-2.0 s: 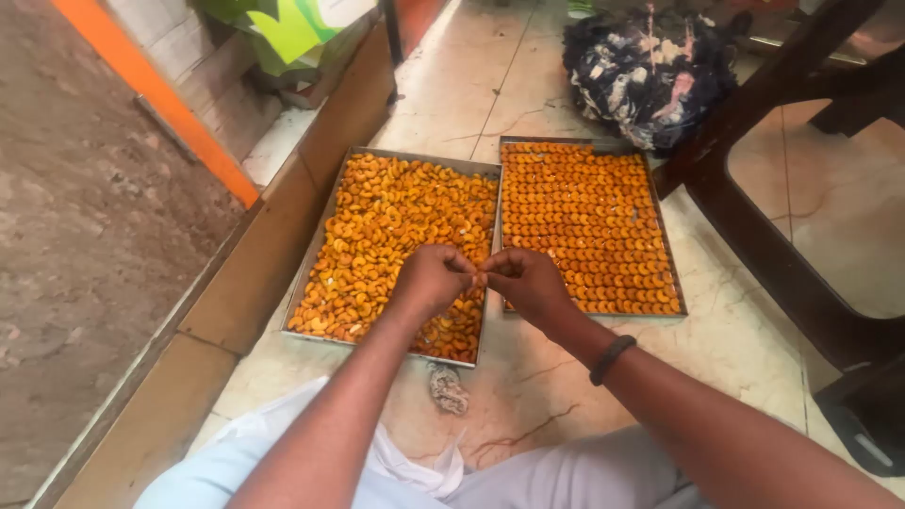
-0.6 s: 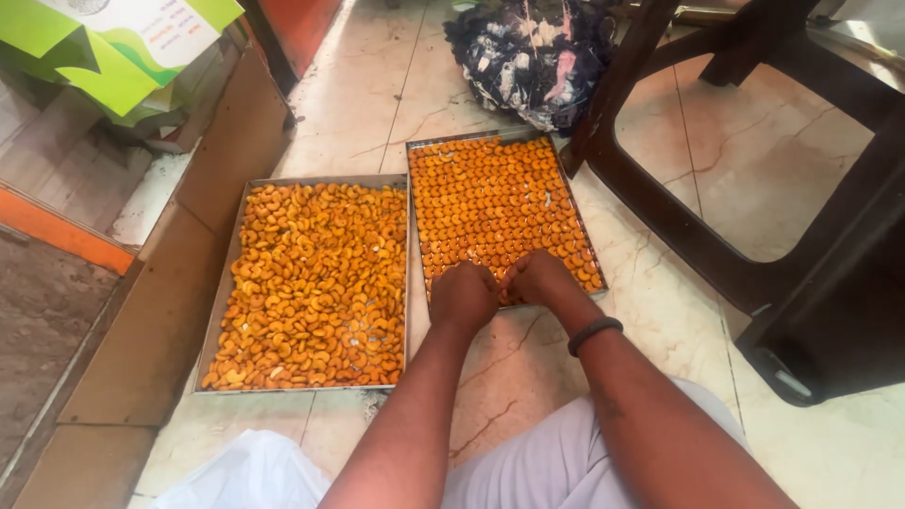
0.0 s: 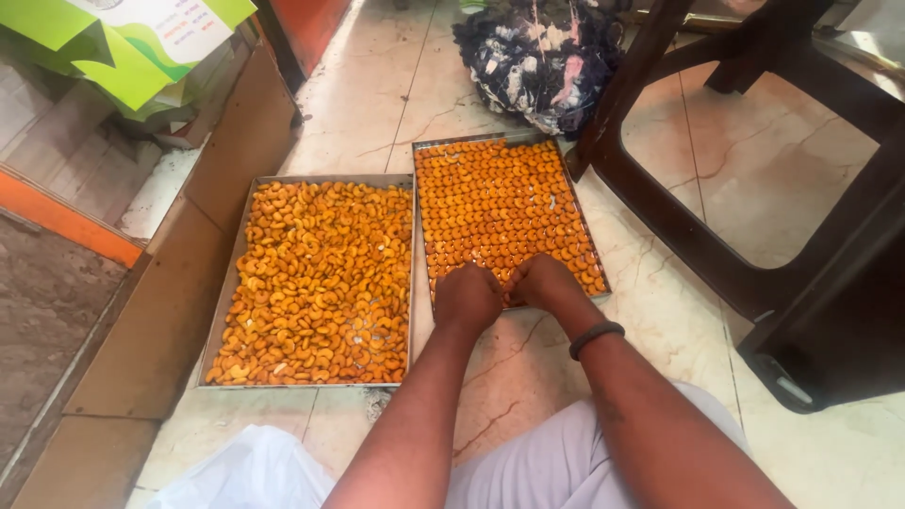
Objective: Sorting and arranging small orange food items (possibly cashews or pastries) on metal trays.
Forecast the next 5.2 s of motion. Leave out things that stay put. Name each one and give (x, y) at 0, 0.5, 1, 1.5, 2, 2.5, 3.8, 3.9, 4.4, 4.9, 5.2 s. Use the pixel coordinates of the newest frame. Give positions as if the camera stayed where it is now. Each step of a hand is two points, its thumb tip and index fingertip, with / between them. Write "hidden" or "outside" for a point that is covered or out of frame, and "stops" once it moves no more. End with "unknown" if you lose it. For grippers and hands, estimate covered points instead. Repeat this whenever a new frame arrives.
orange cashew-shaped snack: hidden hidden hidden hidden hidden hidden (356, 300) (360, 298) (388, 283) (502, 267) (526, 279)
left hand: (494, 294)/(497, 294) (431, 286)/(424, 282) (343, 341)/(342, 326) (324, 350)/(321, 344) (337, 367)/(322, 352) (319, 368)/(319, 355) (351, 303)/(352, 298) (354, 302)/(356, 296) (386, 285)/(385, 283) (496, 275)/(494, 274) (526, 284)/(519, 281)
right hand: (508, 296)/(510, 295) (445, 285)/(449, 280) (363, 335)/(356, 322) (348, 374)/(347, 360) (346, 372)/(348, 370) (356, 369)/(349, 365) (361, 304)/(360, 294) (363, 304)/(363, 288) (388, 284)/(393, 281) (506, 271)/(508, 273) (528, 282)/(532, 283)

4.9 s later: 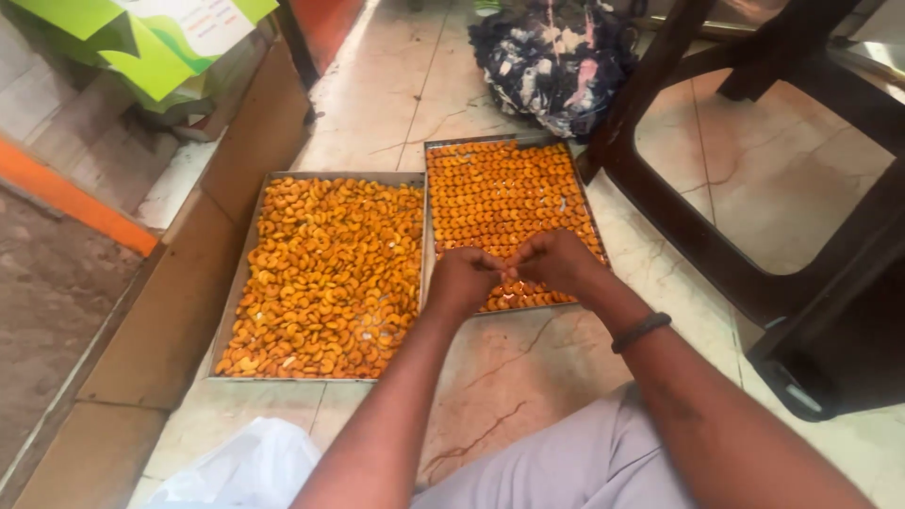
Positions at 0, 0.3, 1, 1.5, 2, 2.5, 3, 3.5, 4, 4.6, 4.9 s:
orange cashew-shaped snack: (509, 269) (533, 281) hidden hidden hidden hidden hidden hidden hidden hidden hidden
orange cashew-shaped snack: hidden hidden hidden hidden hidden hidden hidden hidden (362, 308) (456, 269) (525, 272)
left hand: (503, 276)/(500, 276) (532, 285)/(526, 283) (511, 290)/(518, 295) (506, 295)/(516, 296) (441, 292)/(439, 283) (317, 344)/(326, 340) (342, 350)/(335, 341) (341, 350)/(340, 339) (361, 318)/(358, 312) (453, 274)/(451, 269) (522, 275)/(519, 273)
right hand: (513, 273)/(515, 274) (534, 284)/(538, 285) (539, 297)/(537, 297) (533, 298)/(532, 297) (452, 289)/(452, 284) (363, 340)/(356, 331) (350, 351)/(346, 335) (352, 352)/(359, 339) (361, 310)/(362, 302) (454, 274)/(460, 276) (522, 278)/(530, 281)

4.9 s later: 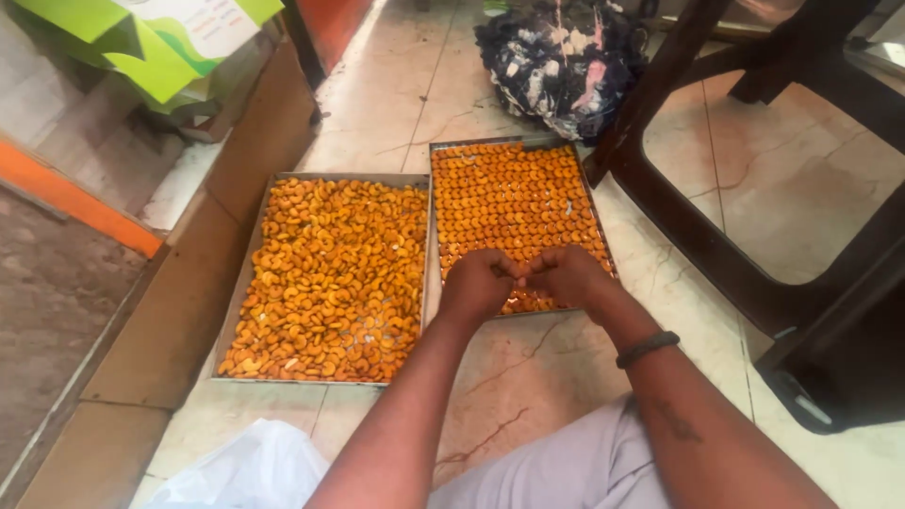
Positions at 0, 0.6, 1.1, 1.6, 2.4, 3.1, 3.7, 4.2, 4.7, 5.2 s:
left hand: (518, 280)/(515, 278) (526, 295)/(531, 295) (522, 299)/(528, 301) (517, 300)/(528, 296) (325, 308)/(325, 302) (295, 320)/(287, 318) (300, 329)/(286, 317) (302, 324)/(290, 315) (314, 338)/(296, 325) (303, 337)/(292, 325)
right hand: (519, 282)/(527, 286) (547, 296)/(546, 296) (544, 298)/(547, 300) (542, 295)/(543, 294) (390, 318)/(392, 309) (303, 333)/(297, 313) (312, 339)/(316, 327) (310, 341)/(310, 323) (309, 344)/(320, 335) (311, 344)/(317, 336)

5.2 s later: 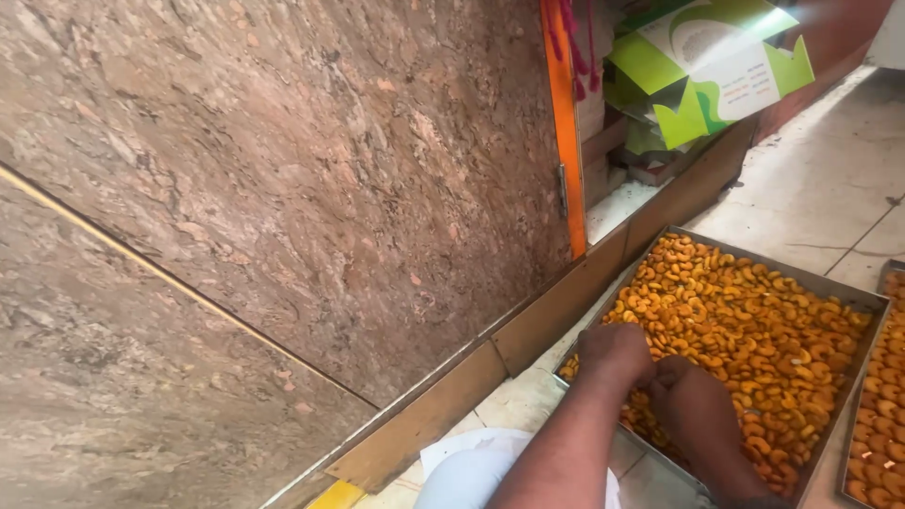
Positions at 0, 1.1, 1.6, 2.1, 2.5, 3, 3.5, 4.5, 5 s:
orange cashew-shaped snack: hidden (734, 366) (856, 410) outside outside hidden hidden hidden hidden
left hand: (644, 375)/(632, 357) (725, 364)/(726, 358) (859, 415)/(853, 407) outside outside outside outside (831, 443)/(825, 434) (749, 441)/(758, 440)
right hand: (647, 386)/(653, 381) (736, 372)/(745, 373) (857, 411)/(862, 413) outside outside outside outside (849, 461)/(849, 454) (791, 461)/(794, 448)

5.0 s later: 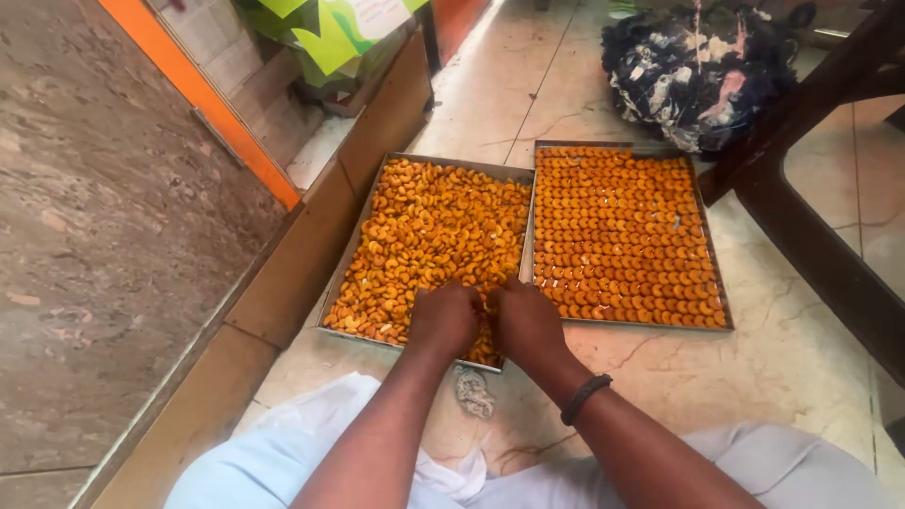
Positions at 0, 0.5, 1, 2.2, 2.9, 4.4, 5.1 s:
orange cashew-shaped snack: hidden hidden (483, 297) (612, 274) hidden hidden hidden
left hand: (468, 316)/(476, 311) (471, 316)/(478, 309) (486, 301)/(476, 294) (611, 279)/(604, 276) (655, 305)/(652, 305) (579, 282)/(572, 276) (425, 297)/(433, 292)
right hand: (494, 317)/(494, 307) (497, 315)/(495, 311) (490, 300)/(495, 289) (619, 273)/(616, 271) (661, 314)/(664, 310) (573, 284)/(580, 283) (444, 302)/(442, 289)

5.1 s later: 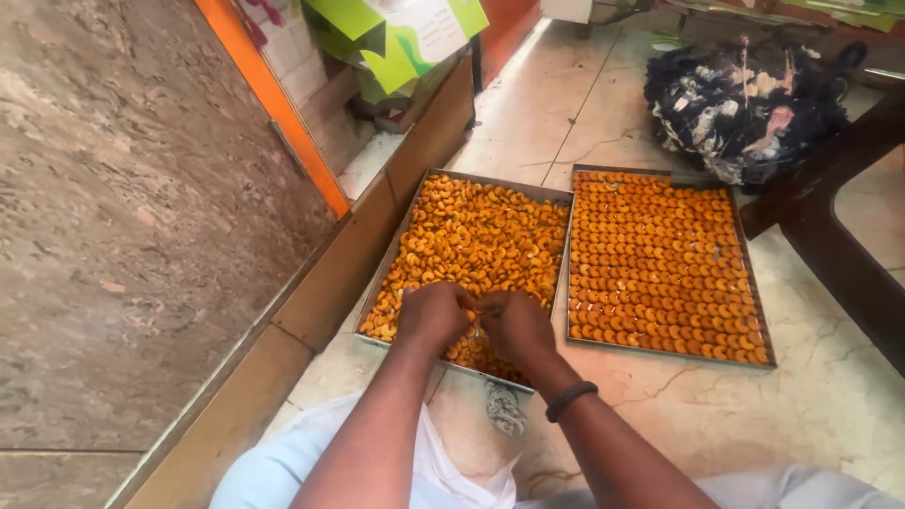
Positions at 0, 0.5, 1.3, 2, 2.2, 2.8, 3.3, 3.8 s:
orange cashew-shaped snack: hidden hidden (488, 295) (526, 292) (566, 295) (658, 304) (653, 315) hidden
left hand: (462, 314)/(470, 309) (460, 323)/(463, 313) (482, 300)/(483, 295) (523, 294)/(522, 290) (565, 297)/(564, 291) (652, 308)/(652, 300) (641, 311)/(649, 315) (638, 315)/(648, 315)
right hand: (480, 320)/(478, 306) (480, 326)/(471, 312) (494, 296)/(491, 290) (529, 291)/(531, 291) (572, 291)/(572, 291) (662, 308)/(661, 307) (656, 318)/(661, 319) (657, 318)/(662, 320)

